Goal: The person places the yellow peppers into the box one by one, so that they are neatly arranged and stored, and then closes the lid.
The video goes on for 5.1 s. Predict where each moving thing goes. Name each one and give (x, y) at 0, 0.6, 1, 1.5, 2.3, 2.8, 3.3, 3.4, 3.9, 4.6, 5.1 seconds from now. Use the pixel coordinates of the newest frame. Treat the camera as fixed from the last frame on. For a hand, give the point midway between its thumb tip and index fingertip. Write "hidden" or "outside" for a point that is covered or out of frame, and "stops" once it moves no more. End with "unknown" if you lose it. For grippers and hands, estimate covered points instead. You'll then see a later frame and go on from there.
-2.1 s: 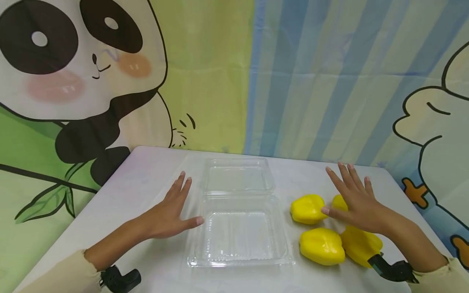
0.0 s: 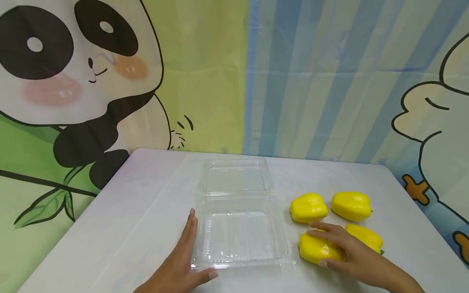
yellow bell pepper: (321, 247) (320, 246) (319, 247) (319, 247) (316, 237) (306, 225) (288, 224) (286, 223) (272, 227) (248, 232) (235, 241)
right hand: (310, 248) (309, 249) (309, 247) (308, 247) (309, 233) (301, 226) (286, 224) (283, 223) (270, 226) (243, 234) (228, 246)

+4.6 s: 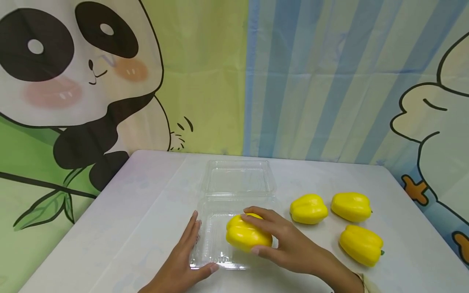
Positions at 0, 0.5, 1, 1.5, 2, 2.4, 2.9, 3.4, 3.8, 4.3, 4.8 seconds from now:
yellow bell pepper: (249, 233) (237, 242) (227, 244) (220, 246) stops
right hand: (245, 235) (230, 247) (218, 248) (210, 250) (209, 250) (209, 250) (211, 246) (223, 231) (246, 223) (271, 217) (287, 207)

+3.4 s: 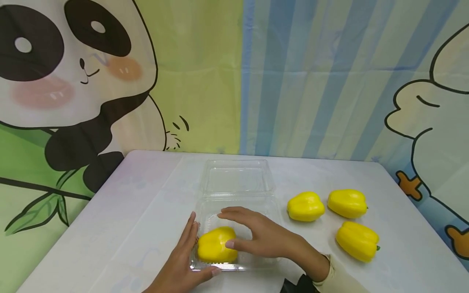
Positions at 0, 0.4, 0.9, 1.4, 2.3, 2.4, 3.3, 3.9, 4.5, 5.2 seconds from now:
yellow bell pepper: (306, 207) (306, 207) (306, 207) (306, 207) (306, 207) (306, 207) (304, 208) (303, 207) (302, 202) (291, 195)
right hand: (220, 231) (243, 222) (268, 216) (284, 205) (297, 194) (297, 195) (295, 206) (296, 205) (296, 198) (288, 193)

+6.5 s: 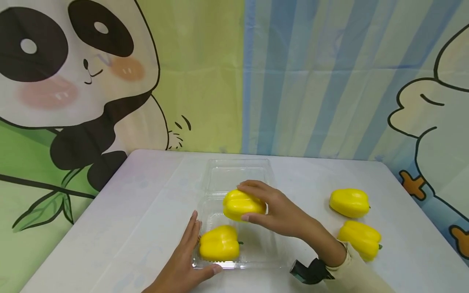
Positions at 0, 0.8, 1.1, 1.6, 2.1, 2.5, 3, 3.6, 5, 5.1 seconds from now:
yellow bell pepper: (244, 205) (223, 210) (222, 209) (221, 211) (220, 213) stops
right hand: (238, 204) (214, 208) (213, 207) (211, 208) (210, 211) (213, 210) (219, 210) (218, 212) (224, 211) (223, 211)

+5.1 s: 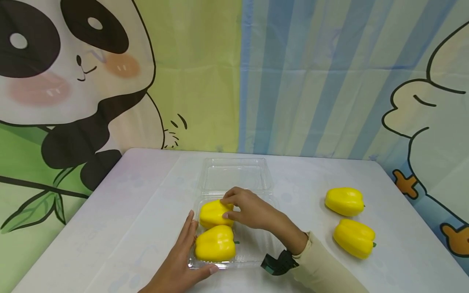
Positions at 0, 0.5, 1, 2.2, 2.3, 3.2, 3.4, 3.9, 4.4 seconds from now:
right hand: (220, 211) (220, 210) (225, 206) (265, 208) (271, 209) (303, 218) (309, 219) (337, 221) (348, 233)

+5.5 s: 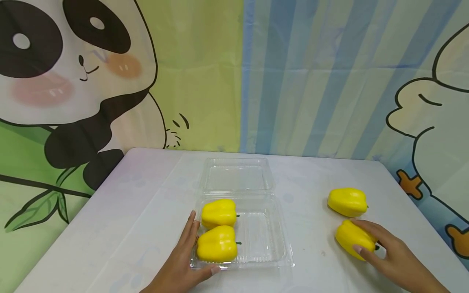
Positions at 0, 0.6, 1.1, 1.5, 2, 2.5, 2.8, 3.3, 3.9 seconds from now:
yellow bell pepper: (356, 239) (358, 235) (352, 232) (339, 228) (317, 226) (303, 230) (295, 233) (277, 232) (264, 231)
right hand: (349, 237) (355, 231) (348, 226) (337, 223) (316, 222) (303, 226) (296, 228) (275, 232) (262, 229)

